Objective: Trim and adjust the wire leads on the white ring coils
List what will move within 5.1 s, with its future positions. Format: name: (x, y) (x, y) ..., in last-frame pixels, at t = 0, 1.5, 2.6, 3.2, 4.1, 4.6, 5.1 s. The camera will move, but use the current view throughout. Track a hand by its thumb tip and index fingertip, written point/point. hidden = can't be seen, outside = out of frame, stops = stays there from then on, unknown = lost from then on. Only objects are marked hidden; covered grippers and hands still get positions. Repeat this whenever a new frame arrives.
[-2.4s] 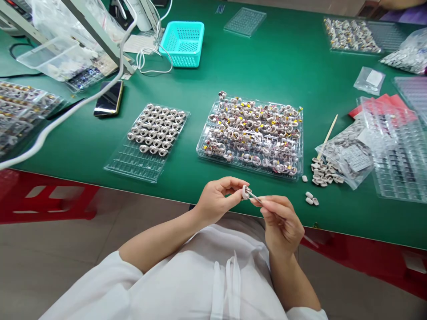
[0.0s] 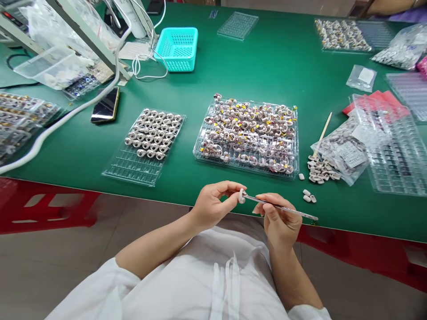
white ring coil with wire leads: (242, 196) (241, 196) (240, 197) (248, 194) (249, 200) (247, 204) (246, 197)
metal tweezers: (281, 208) (280, 205) (282, 203) (263, 199) (260, 197) (267, 199) (273, 198)
left hand: (243, 195)/(245, 191) (243, 195)/(246, 191) (246, 196)/(246, 197) (254, 194)/(253, 192) (252, 200)/(255, 193) (249, 203)/(254, 199) (252, 197)/(253, 192)
right hand: (265, 206)/(267, 200) (269, 204)/(267, 199) (271, 202)/(271, 198) (249, 202)/(252, 193) (252, 196)/(254, 198) (250, 201)/(255, 203) (258, 200)/(255, 194)

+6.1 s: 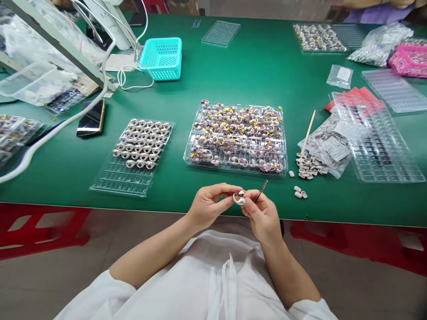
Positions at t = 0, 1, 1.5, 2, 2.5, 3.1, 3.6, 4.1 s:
white ring coil with wire leads: (239, 198) (241, 203) (236, 209) (240, 206) (235, 199) (238, 200) (238, 200) (240, 203)
metal tweezers: (259, 194) (259, 196) (254, 204) (260, 204) (245, 225) (252, 237) stops
left hand: (239, 198)/(241, 192) (238, 204)/(242, 197) (238, 210)/(239, 204) (243, 207)/(243, 201) (240, 199)/(240, 198) (242, 200)/(241, 197) (242, 200)/(240, 196) (243, 202)/(242, 200)
right hand: (245, 199)/(242, 201) (243, 201)/(246, 201) (241, 209)/(242, 203) (243, 204)/(244, 202) (242, 208)/(239, 200) (244, 210)/(243, 205) stops

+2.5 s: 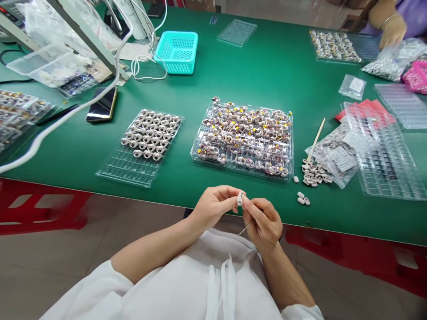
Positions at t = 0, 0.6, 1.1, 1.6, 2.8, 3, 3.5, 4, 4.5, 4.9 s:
white ring coil with wire leads: (240, 199) (243, 200) (244, 200) (245, 203) (249, 194) (258, 202) (246, 198) (244, 199) stops
metal tweezers: (248, 225) (255, 238) (252, 235) (253, 237) (310, 219) (280, 216) (281, 208) (274, 205) stops
small white oval cap: (307, 201) (307, 201) (307, 201) (307, 201) (294, 202) (262, 201) (256, 202) (249, 200) stops
left hand: (246, 199)/(245, 198) (248, 200)/(246, 198) (248, 200)/(246, 197) (248, 202)/(247, 201) (253, 195)/(251, 195) (262, 200)/(260, 199) (250, 197)/(249, 198) (249, 198)/(248, 197) (248, 199)/(250, 195) (247, 199)/(251, 195)
right hand: (246, 209)/(245, 200) (248, 210)/(249, 205) (247, 208)/(249, 202) (250, 210)/(248, 207) (299, 208)/(294, 203) (265, 207)/(263, 204) (258, 204)/(258, 201) (253, 203)/(252, 199) stops

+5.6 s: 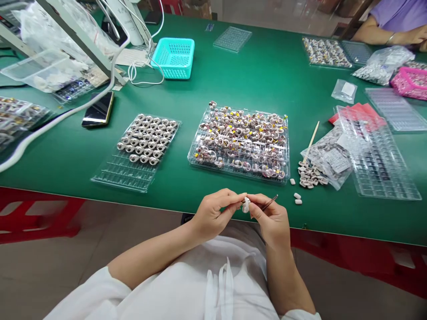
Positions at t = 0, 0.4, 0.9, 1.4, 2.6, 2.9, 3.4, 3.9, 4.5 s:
white ring coil with wire leads: (246, 205) (247, 207) (241, 210) (239, 220) (244, 218) (243, 210) (240, 203) (240, 208) (237, 213)
metal tweezers: (268, 204) (264, 207) (260, 210) (255, 218) (272, 229) (258, 225) (249, 226) (249, 227) (253, 240)
left hand: (240, 205)/(251, 198) (243, 209)/(251, 200) (237, 209)/(247, 203) (245, 216)/(242, 200) (244, 227)/(252, 200) (246, 228)/(250, 196) (240, 199)/(239, 201) (245, 204)/(236, 207) (243, 211)/(239, 212)
right hand: (249, 204)/(247, 198) (248, 207)/(246, 198) (243, 209)/(241, 203) (241, 220)/(234, 210) (240, 217)/(234, 219) (241, 210)/(236, 204) (243, 208)/(241, 192) (241, 213)/(239, 198) (240, 216)/(238, 203)

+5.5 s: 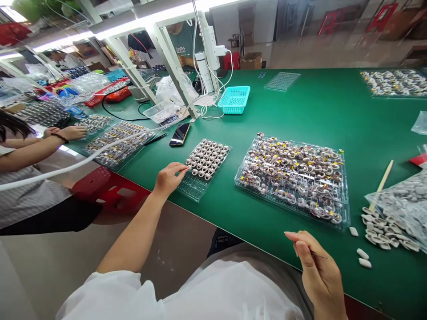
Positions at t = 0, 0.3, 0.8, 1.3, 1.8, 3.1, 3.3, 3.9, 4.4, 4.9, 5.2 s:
metal tweezers: (314, 253) (312, 252) (311, 255) (312, 260) (309, 242) (310, 239) (309, 238) (308, 245) (312, 249) stops
white ring coil with wire leads: hidden hidden (247, 179) (253, 180) (276, 214) (292, 240) (293, 240) (289, 237) (292, 242) (290, 242) (288, 241)
left hand: (187, 169)/(189, 168) (186, 172)/(190, 173) (245, 183)/(247, 174) (257, 182)/(256, 180) (274, 216)/(276, 214) (290, 245)/(287, 235) (289, 245)/(288, 237) (283, 237)/(286, 234) (288, 243)/(283, 241) (287, 242)/(285, 234) (289, 241)/(285, 238)
right hand: (299, 246)/(286, 236) (297, 246)/(286, 237) (298, 247)/(286, 239) (297, 251)/(286, 243) (292, 236)/(287, 227) (299, 233)/(294, 245) (298, 232)/(296, 246) (297, 240)/(291, 242) (302, 244)/(294, 241) (298, 244)/(290, 239) (296, 244)/(290, 237)

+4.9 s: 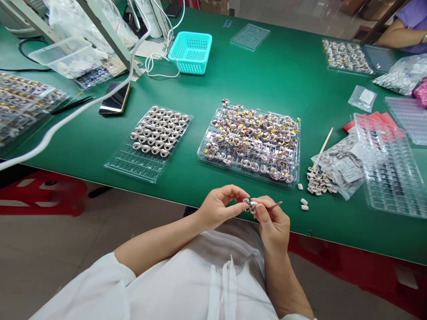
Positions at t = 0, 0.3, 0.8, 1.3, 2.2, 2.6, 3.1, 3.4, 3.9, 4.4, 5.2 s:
metal tweezers: (270, 208) (269, 208) (266, 217) (271, 225) (270, 210) (270, 210) (266, 216) (264, 219) (263, 226) (267, 218) (257, 219)
white ring coil with wire leads: (251, 205) (250, 205) (248, 203) (252, 203) (252, 204) (252, 203) (250, 203) (247, 207) (242, 216) (248, 211) (246, 215)
left hand: (248, 206)/(247, 199) (250, 205)/(247, 203) (249, 206)/(249, 203) (250, 207)/(252, 202) (250, 207)/(254, 203) (250, 207)/(254, 202) (249, 206)/(254, 202) (247, 212)/(249, 205) (243, 223)/(242, 212) (247, 216)/(249, 204) (249, 217)/(251, 208)
right hand: (258, 206)/(252, 203) (256, 206)/(252, 202) (253, 209)/(249, 202) (253, 210)/(253, 204) (253, 207)/(255, 202) (252, 207)/(254, 201) (251, 208)/(249, 202) (250, 212)/(246, 206) (245, 219)/(240, 216) (253, 215)/(247, 206) (257, 212)/(244, 208)

